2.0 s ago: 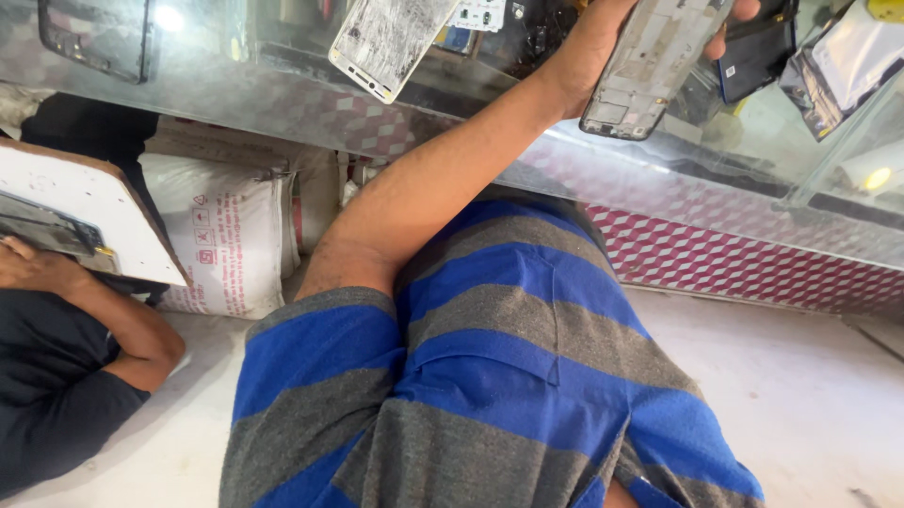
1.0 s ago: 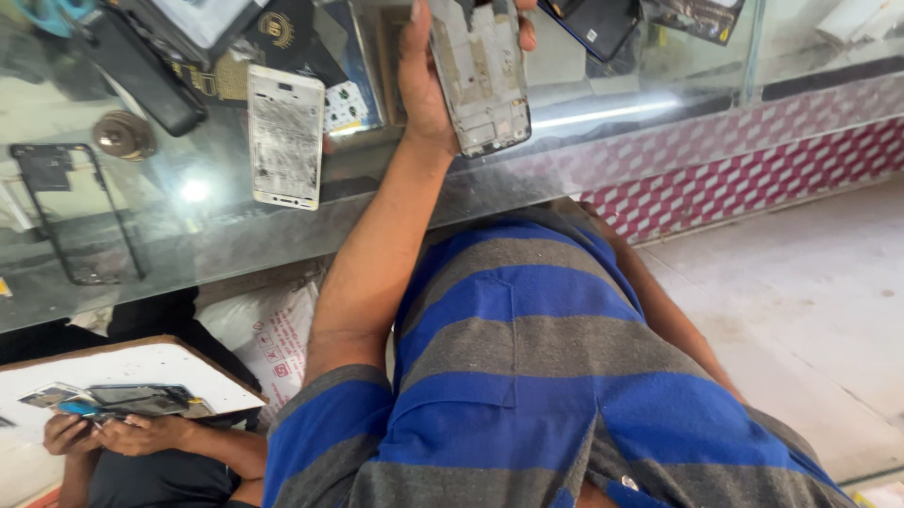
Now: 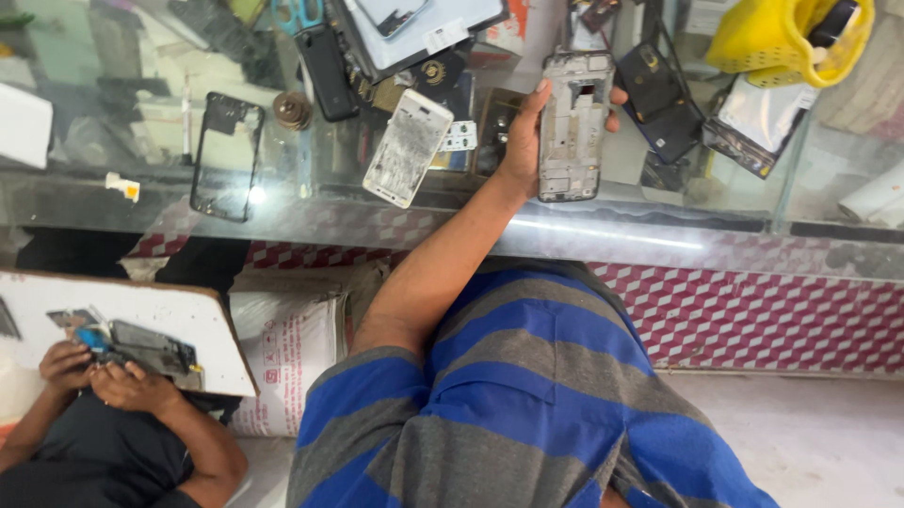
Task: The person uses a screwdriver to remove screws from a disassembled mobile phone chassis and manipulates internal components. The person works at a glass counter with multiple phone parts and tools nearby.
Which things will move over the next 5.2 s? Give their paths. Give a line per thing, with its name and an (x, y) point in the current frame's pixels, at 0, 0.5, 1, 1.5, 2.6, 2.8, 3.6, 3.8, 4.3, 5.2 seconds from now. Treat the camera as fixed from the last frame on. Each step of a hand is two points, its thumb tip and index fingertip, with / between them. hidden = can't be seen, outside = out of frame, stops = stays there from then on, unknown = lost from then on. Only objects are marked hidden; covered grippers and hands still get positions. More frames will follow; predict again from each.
grey metal phone chassis: (573, 126) (570, 127) (566, 129) (572, 133) (601, 150) stops
black and white screwdriver: hidden hidden (692, 311) (775, 328) (642, 193) (640, 191) (636, 193) (639, 191) (642, 193) (631, 197)
left hand: (540, 82)/(608, 78) (534, 83)/(603, 74) (528, 83)/(598, 76) (540, 83)/(604, 85) (587, 115)/(628, 115) (587, 114)/(622, 114) (587, 113)/(618, 118) (587, 115)/(609, 125) (588, 115)/(610, 128) (593, 115)/(617, 123)
right hand: (609, 284)/(602, 282) (625, 281)/(617, 281) (673, 302)/(656, 318) (735, 315)/(728, 305) (621, 179)/(632, 166) (618, 172)/(631, 161) (613, 170)/(627, 162) (617, 170)/(631, 161) (619, 171)/(632, 163) (611, 170)/(628, 164)

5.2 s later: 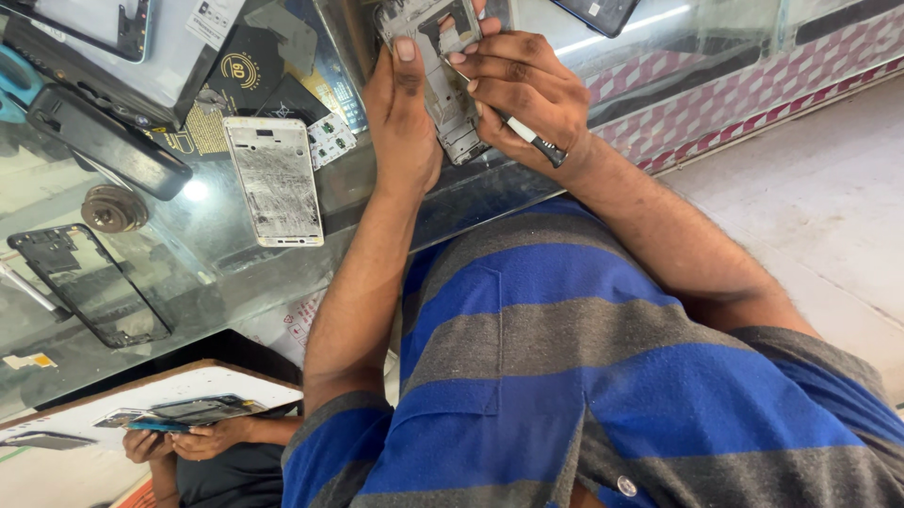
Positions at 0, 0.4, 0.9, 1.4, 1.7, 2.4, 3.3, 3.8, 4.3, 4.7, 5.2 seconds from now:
black and white screwdriver: (510, 121) (511, 118) (513, 122) (511, 122) (508, 120) (517, 117) (518, 110) stops
left hand: (397, 49)/(448, 21) (407, 51)/(440, 31) (396, 52)/(440, 30) (407, 52)/(442, 32) (408, 49)/(442, 43) (405, 49)/(443, 30) (401, 53)/(440, 36) (403, 52)/(441, 40) (397, 48)/(437, 29) stops
right hand: (474, 92)/(480, 88) (478, 86)/(479, 83) (481, 92)/(482, 86) (476, 91)/(480, 86) (478, 91)/(479, 82) (482, 89)/(482, 83) (488, 86)/(487, 77) (487, 83)/(488, 74) (492, 87)/(494, 79) stops

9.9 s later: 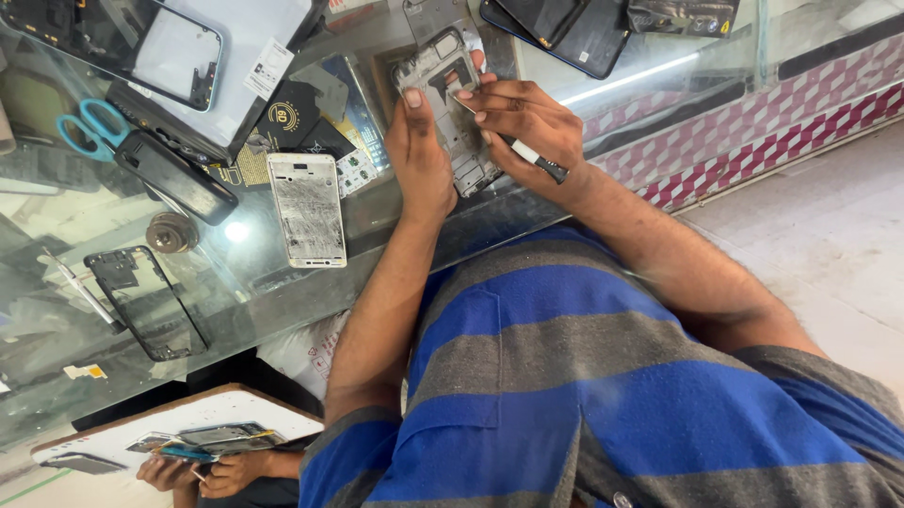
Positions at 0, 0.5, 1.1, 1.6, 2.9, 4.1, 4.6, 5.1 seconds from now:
grey metal phone chassis: (452, 113) (453, 113) (454, 113) (452, 115) (448, 106) (423, 94) (397, 102) (453, 86)
black and white screwdriver: (514, 144) (517, 146) (514, 146) (513, 146) (813, 200) (811, 190) (869, 218) (592, 173)
left hand: (409, 95)/(449, 73) (410, 97)/(447, 76) (411, 94)/(451, 71) (410, 98)/(447, 73) (399, 75)/(426, 41) (372, 67)/(404, 34) (336, 92)/(366, 30) (398, 77)/(426, 45)
right hand: (484, 129)/(483, 118) (487, 130)/(484, 119) (483, 129)/(485, 118) (482, 128)/(483, 114) (789, 167)/(779, 156) (827, 161)/(788, 156) (892, 157)/(832, 136) (553, 158)/(562, 139)

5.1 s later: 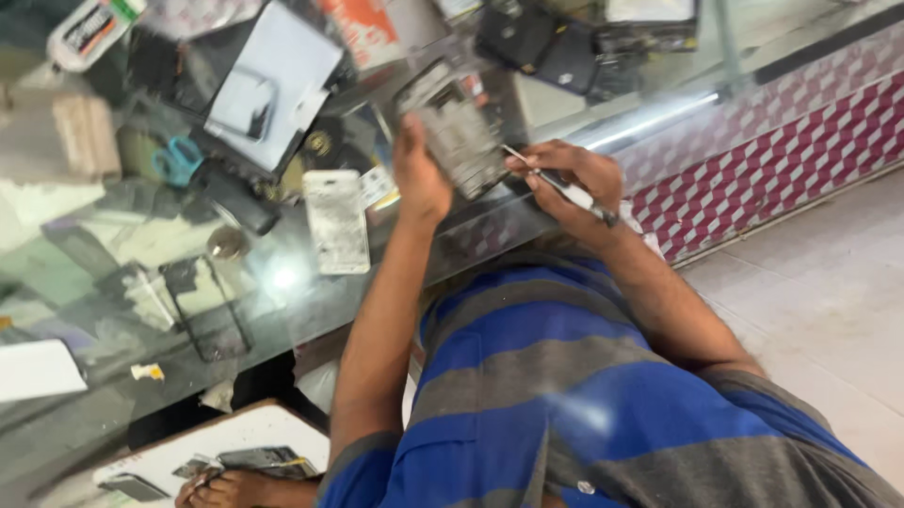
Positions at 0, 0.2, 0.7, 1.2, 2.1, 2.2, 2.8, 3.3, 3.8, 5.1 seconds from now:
grey metal phone chassis: (455, 130) (451, 136) (433, 153) (437, 158) (445, 162) (446, 163) (451, 165) (455, 167) stops
black and white screwdriver: (562, 186) (510, 178) (481, 170) (488, 170) (490, 178) (490, 178) (496, 179) (501, 183) stops
left hand: (408, 124)/(432, 99) (408, 125)/(445, 89) (381, 141)/(419, 104) (374, 140)/(431, 115) (385, 137)/(429, 120) (387, 137)/(427, 120) (394, 141)/(432, 132) stops
right hand: (528, 176)/(533, 160) (479, 176)/(477, 164) (450, 166)/(443, 156) (453, 166)/(449, 158) (450, 170)/(449, 161) (451, 167)/(449, 159) (459, 169)/(455, 163) (457, 172)/(457, 166) (459, 174)/(458, 166) (466, 162)/(474, 154)

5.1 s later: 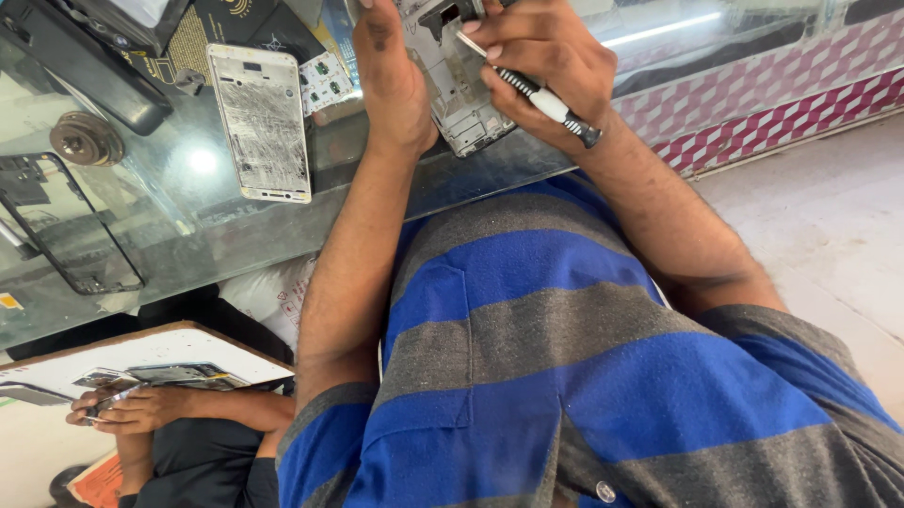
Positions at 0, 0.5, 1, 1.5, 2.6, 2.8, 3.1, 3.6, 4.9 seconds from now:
grey metal phone chassis: (453, 62) (460, 64) (460, 73) (457, 79) (474, 87) stops
black and white screwdriver: (533, 93) (546, 71) (547, 72) (553, 69) (568, 90) (565, 91) (560, 87) (558, 81) (553, 89)
left hand: (366, 9)/outside (382, 13)/(418, 10) (379, 12)/outside (409, 9)/(446, 14) outside/(472, 12) outside/(462, 24) outside/(456, 29) outside/(466, 29) outside/(473, 24)
right hand: (477, 60)/(495, 50) (483, 53)/(504, 41) (479, 68)/(500, 50) (492, 77)/(506, 58) (583, 121)/(551, 66) (566, 117)/(551, 64) (561, 111)/(553, 59) (563, 96)/(552, 63) (553, 99)/(546, 67)

